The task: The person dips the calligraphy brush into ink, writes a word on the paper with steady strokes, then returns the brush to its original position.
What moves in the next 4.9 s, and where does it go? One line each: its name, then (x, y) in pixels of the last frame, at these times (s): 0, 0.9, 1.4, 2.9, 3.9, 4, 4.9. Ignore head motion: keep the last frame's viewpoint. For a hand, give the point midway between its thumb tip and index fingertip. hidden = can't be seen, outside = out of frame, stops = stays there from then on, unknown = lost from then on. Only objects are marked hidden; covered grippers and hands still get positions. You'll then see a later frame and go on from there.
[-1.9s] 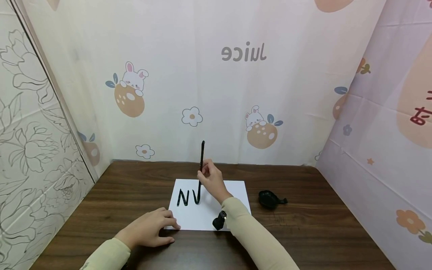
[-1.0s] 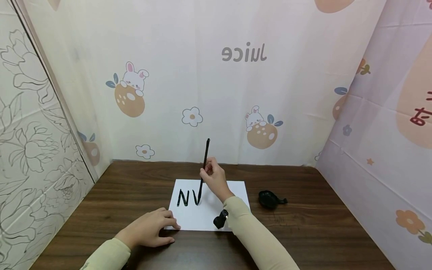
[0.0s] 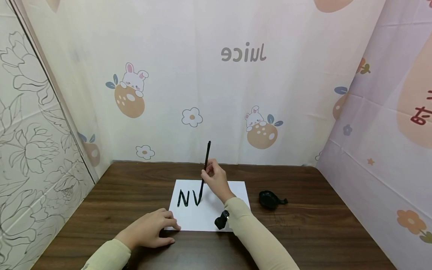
black calligraphy brush: (205, 171) (205, 170) (207, 168) (213, 164) (214, 166) stops
right hand: (210, 169) (210, 167) (211, 166) (218, 163) (219, 165) stops

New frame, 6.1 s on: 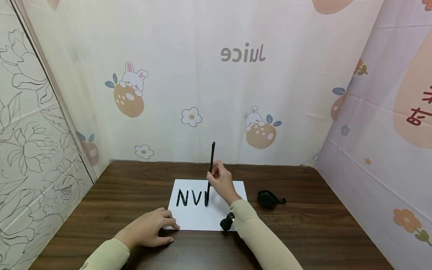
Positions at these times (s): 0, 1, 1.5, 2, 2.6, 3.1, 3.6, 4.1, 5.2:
black calligraphy brush: (211, 173) (215, 167) (219, 166) (222, 164) (221, 165) (221, 167) (220, 169) (219, 171) (216, 174)
right hand: (215, 172) (221, 166) (225, 164) (228, 164) (227, 165) (226, 167) (226, 169) (224, 171) (222, 173)

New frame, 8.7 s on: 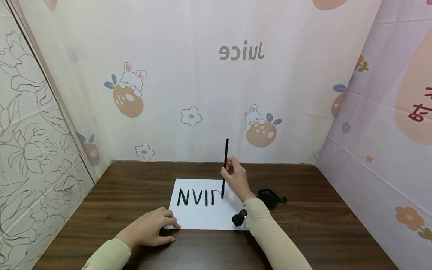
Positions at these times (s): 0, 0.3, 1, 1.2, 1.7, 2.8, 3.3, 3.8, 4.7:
black calligraphy brush: (225, 168) (223, 170) (221, 172) (221, 172) (225, 166) (235, 163) (236, 164) (236, 165) (235, 168)
right hand: (230, 167) (229, 168) (226, 170) (226, 170) (231, 165) (241, 162) (242, 163) (241, 165) (240, 168)

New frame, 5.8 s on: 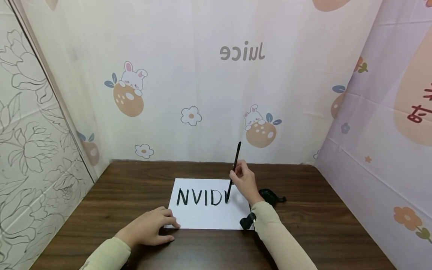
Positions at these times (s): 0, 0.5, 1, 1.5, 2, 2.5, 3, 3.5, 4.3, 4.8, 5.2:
black calligraphy brush: (234, 172) (232, 174) (232, 175) (234, 171) (240, 167) (245, 163) (245, 163) (243, 165) (241, 168) (240, 171) (239, 173)
right hand: (239, 170) (238, 172) (237, 173) (240, 170) (247, 165) (251, 163) (251, 163) (249, 164) (247, 168) (246, 171) (244, 173)

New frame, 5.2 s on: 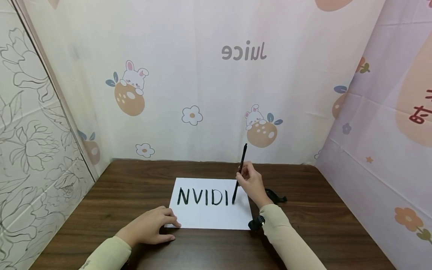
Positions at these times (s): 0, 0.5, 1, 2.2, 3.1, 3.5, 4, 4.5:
black calligraphy brush: (240, 173) (239, 174) (245, 166) (249, 167) (248, 171) (248, 173) (249, 169) (247, 168)
right hand: (245, 172) (244, 172) (251, 166) (255, 167) (255, 171) (255, 172) (256, 168) (253, 168)

